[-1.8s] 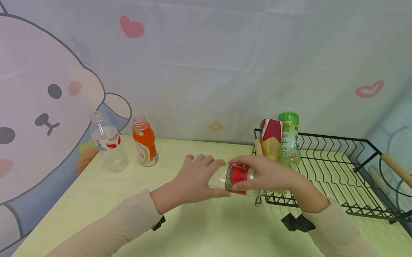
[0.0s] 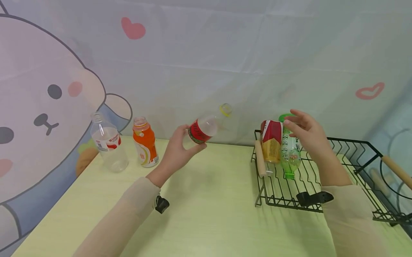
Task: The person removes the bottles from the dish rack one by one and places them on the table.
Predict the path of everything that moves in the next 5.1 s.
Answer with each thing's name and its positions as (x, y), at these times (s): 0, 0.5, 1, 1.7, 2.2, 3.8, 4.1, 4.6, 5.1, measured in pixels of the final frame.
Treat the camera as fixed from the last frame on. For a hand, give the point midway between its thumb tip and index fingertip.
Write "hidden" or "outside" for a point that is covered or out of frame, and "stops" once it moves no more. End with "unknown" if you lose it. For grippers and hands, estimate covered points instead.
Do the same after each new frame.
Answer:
clear bottle with red label and yellow neck ring: (199, 133) (189, 128) (183, 128) (179, 134) (179, 136) stops
green plastic bottle: (290, 146) (290, 146) (290, 146) (290, 146) (290, 146) (294, 143) (296, 139) (298, 133) (301, 126)
left hand: (198, 135) (189, 132) (183, 132) (179, 136) (179, 139) (176, 143) (173, 145) (174, 142) (180, 139)
right hand: (281, 115) (289, 116) (296, 119) (295, 125) (292, 131) (288, 141) (290, 138) unknown

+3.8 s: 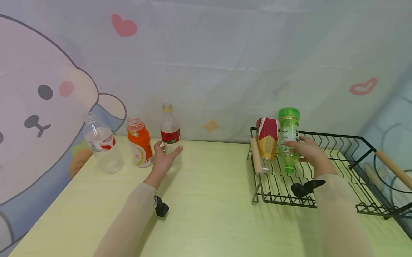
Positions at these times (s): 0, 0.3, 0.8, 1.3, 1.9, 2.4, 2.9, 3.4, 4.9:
green plastic bottle: (289, 140) (291, 136) (293, 130) (296, 123) (274, 129) (261, 139) (249, 154) (242, 168) (235, 184)
left hand: (171, 142) (169, 144) (169, 141) (175, 138) (189, 139) (202, 146) (211, 153) (217, 163) (224, 181)

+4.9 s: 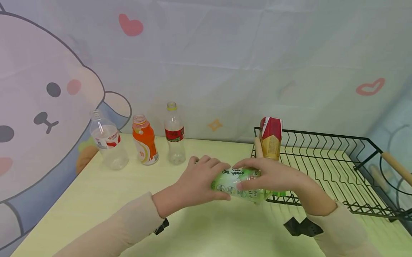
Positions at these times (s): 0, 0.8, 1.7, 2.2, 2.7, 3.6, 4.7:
green plastic bottle: (238, 182) (233, 162) (224, 142) (218, 136) (214, 136) (208, 139) (207, 142)
left hand: (228, 180) (224, 163) (218, 146) (214, 140) (211, 139) (206, 141) (207, 144)
right hand: (232, 174) (242, 147) (272, 113) (276, 115) (281, 118) (273, 130) (266, 141)

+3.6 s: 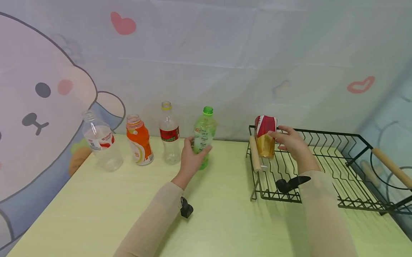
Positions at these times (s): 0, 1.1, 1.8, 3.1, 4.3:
bottle with red and gold label: (266, 138) (266, 138) (269, 137) (272, 126) (241, 153)
left hand: (202, 140) (202, 144) (202, 143) (195, 142) (217, 148)
right hand: (268, 128) (261, 139) (263, 138) (270, 124) (241, 148)

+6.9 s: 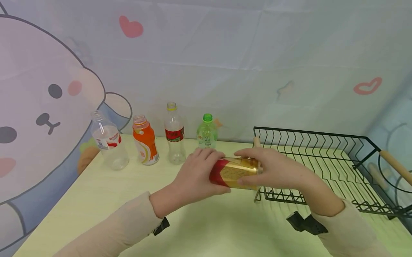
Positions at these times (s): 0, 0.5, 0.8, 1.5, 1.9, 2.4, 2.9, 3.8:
bottle with red and gold label: (233, 173) (224, 166) (211, 159) (175, 154) (166, 156) (159, 156) (154, 158) (155, 160)
left hand: (225, 171) (216, 166) (204, 162) (174, 158) (168, 160) (160, 159) (157, 161) (157, 162)
right hand: (232, 166) (244, 146) (259, 137) (276, 142) (275, 148) (273, 151) stops

